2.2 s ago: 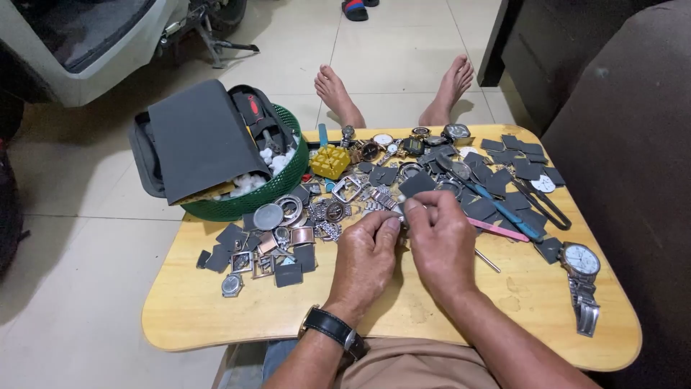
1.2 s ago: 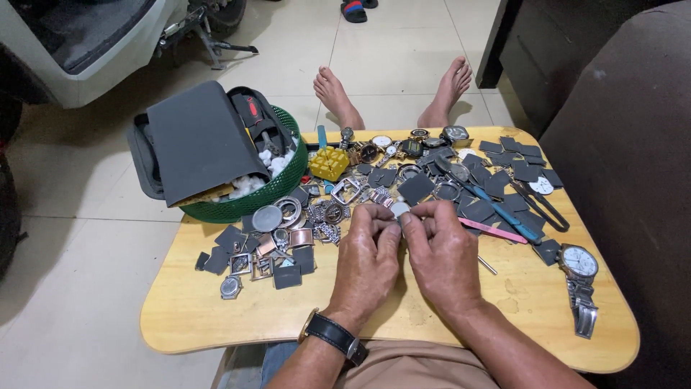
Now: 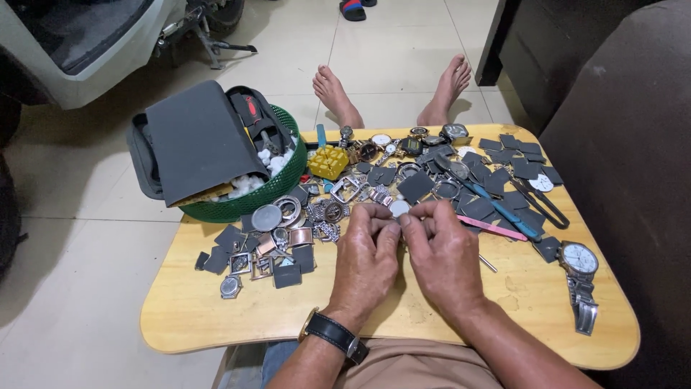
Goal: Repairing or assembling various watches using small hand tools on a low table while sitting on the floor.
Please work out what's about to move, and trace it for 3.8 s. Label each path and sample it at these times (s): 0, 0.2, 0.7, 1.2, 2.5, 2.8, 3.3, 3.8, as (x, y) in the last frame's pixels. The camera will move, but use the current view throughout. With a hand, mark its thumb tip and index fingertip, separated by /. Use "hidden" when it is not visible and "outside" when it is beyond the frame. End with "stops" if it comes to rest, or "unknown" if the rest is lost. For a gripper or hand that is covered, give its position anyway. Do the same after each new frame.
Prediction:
left hand: (395, 226)/(391, 216) (390, 224)/(388, 211) (391, 224)/(397, 214) (396, 232)/(406, 237) (396, 222)/(407, 226) (398, 225)/(409, 228) (396, 224)/(409, 228) (399, 226)/(407, 222)
right hand: (409, 217)/(409, 214) (405, 220)/(408, 216) (417, 208)/(415, 206) (416, 210)/(417, 206) (420, 203)/(417, 203) (422, 201)/(417, 200) (417, 203)/(413, 203) (416, 210)/(416, 204)

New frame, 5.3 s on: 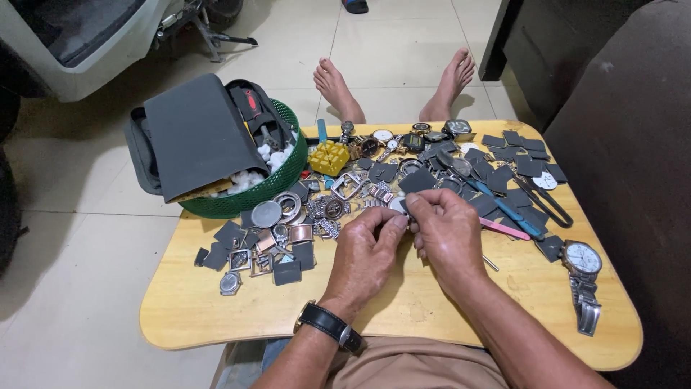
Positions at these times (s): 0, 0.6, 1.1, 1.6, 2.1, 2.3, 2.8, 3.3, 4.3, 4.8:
small dark sandpaper piece: (406, 206) (404, 208) (403, 208) (408, 208) (408, 209) (428, 205) (410, 211) (409, 207) (408, 215) (412, 212)
right hand: (415, 198)/(413, 200) (408, 204)/(408, 205) (409, 204)/(409, 204) (415, 200)/(414, 201) (416, 202)/(415, 202) (438, 197)/(437, 194) (419, 202)/(419, 199) (419, 199)/(417, 197) (417, 208)/(411, 207) (412, 203)/(408, 202)

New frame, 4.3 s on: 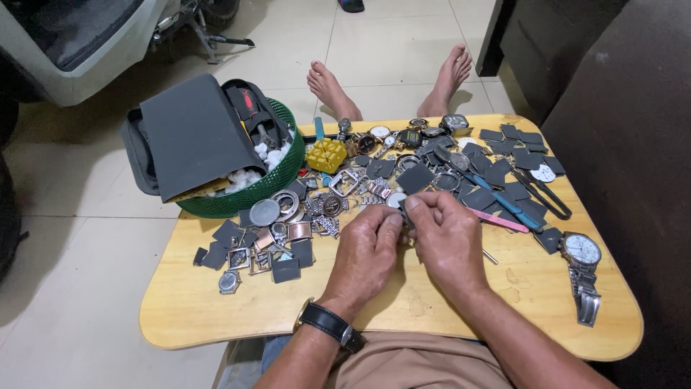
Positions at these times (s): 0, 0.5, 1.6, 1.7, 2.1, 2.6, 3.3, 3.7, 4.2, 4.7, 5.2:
small dark sandpaper piece: (406, 211) (410, 207) (409, 200) (400, 207) (411, 212) (406, 215) (403, 222) (467, 176) hidden hidden hidden
silver watch with link bracelet: (394, 200) (394, 200) (394, 200) (394, 200) (394, 200) (394, 200) (394, 200) (394, 200) (393, 204) (382, 187) (407, 201)
left hand: (395, 219)/(408, 223) (392, 222)/(404, 218) (396, 219)/(408, 219) (390, 216)/(403, 217) (407, 237)/(411, 232) (385, 223)/(382, 201) (383, 216)/(391, 211) (382, 210)/(376, 198) (393, 214)/(383, 199) (376, 177)/(370, 189) (397, 209)/(397, 207)
right hand: (414, 203)/(409, 203) (410, 198)/(406, 198) (417, 192)/(405, 202) (406, 198)/(400, 208) (415, 203)/(411, 201) (411, 204)/(411, 198) (400, 209)/(406, 196) (471, 167)/(477, 163) (440, 197)/(438, 188) (418, 235)/(412, 223) (418, 223)/(416, 201)

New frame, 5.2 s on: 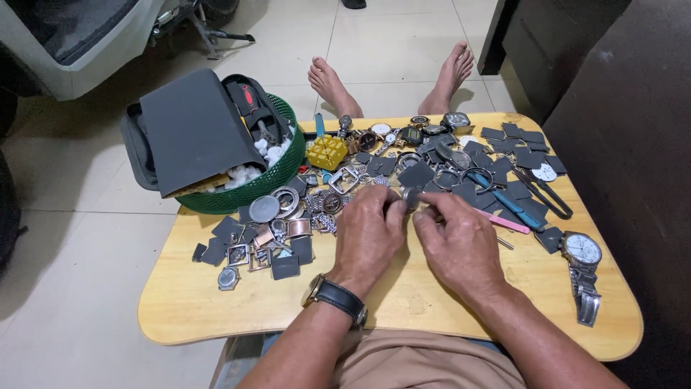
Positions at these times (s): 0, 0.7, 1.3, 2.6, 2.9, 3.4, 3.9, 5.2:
silver watch with link bracelet: (408, 199) (397, 201) (397, 201) (397, 201) (397, 201) (397, 201) (402, 207) (395, 178)
round silver watch case: hidden (320, 200) (305, 179) (319, 188) (319, 188) hidden hidden hidden
larger dark sandpaper square: (416, 176) (416, 176) (416, 176) (416, 176) (416, 176) (416, 176) (412, 174) (398, 163)
left hand: (398, 206)/(398, 205) (322, 202)/(323, 190) (289, 180)/(294, 168) (332, 228)/(321, 220) (323, 211)/(306, 200) (318, 189)/(305, 182) (364, 210)/(363, 202) (325, 200)/(319, 186)
right hand: (419, 221)/(417, 199) (417, 224)/(416, 208) (437, 223)/(432, 208) (432, 226)/(429, 214) (431, 225)/(428, 213) (427, 220)/(424, 205) (411, 218)/(409, 197) (423, 202)/(417, 190)

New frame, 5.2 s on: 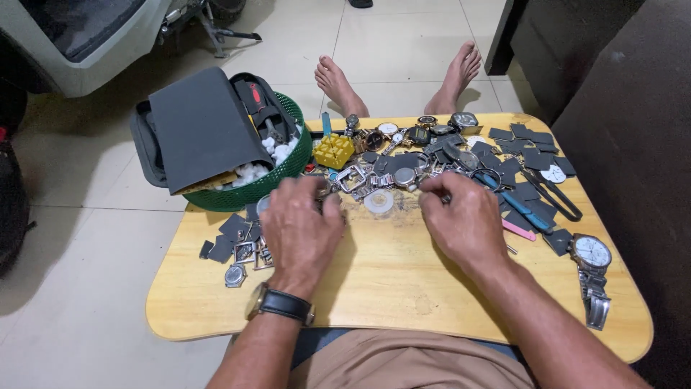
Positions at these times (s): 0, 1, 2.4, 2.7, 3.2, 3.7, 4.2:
dark metal link watch band: hidden hidden (375, 205) (400, 220) (389, 221) (394, 215) (398, 220)
left hand: (328, 200)/(322, 186) (312, 199)/(311, 198) (361, 190)/(368, 200) (378, 201)/(388, 209) (391, 213)/(387, 208) (390, 222)/(393, 200) (401, 228)/(407, 216)
right hand: (427, 202)/(420, 190) (447, 209)/(446, 203) (437, 214)/(426, 182) (414, 234)/(405, 205) (397, 241)/(420, 222) (405, 224)/(412, 226) (414, 220)/(412, 211)

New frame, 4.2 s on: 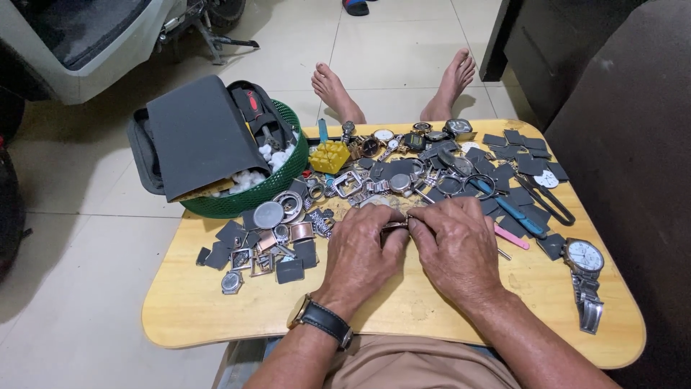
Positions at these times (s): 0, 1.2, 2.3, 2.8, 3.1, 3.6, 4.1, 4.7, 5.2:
dark metal link watch band: (396, 224) (374, 211) (375, 214) (377, 216) (377, 216) (377, 208) (370, 210) (367, 212) (338, 199)
thin metal rod with cotton tip: (497, 250) (497, 250) (497, 250) (427, 203) (452, 189) (463, 217) (497, 189) (373, 138) (426, 157)
pink tweezers: (510, 237) (466, 212) (460, 195) (463, 196) (464, 197) (467, 198) (467, 198) hidden hidden
yellow plastic watch band holder: (329, 158) (329, 158) (329, 158) (329, 158) (329, 158) (329, 158) (329, 158) (329, 158) (397, 190)
left hand: (399, 232)/(405, 220) (374, 215)/(380, 203) (378, 219)/(383, 210) (385, 225)/(385, 215) (383, 220)/(384, 214) (375, 214)/(382, 208) (376, 213)/(375, 209) (371, 215)/(375, 210) (343, 197)/(344, 189)
right hand: (412, 224)/(410, 215) (455, 217)/(463, 208) (474, 201)/(469, 189) (442, 208)/(444, 217) (460, 199)/(465, 204) (449, 231)/(452, 229) (483, 198)/(488, 200) (350, 161)/(368, 136) (390, 215)/(408, 182)

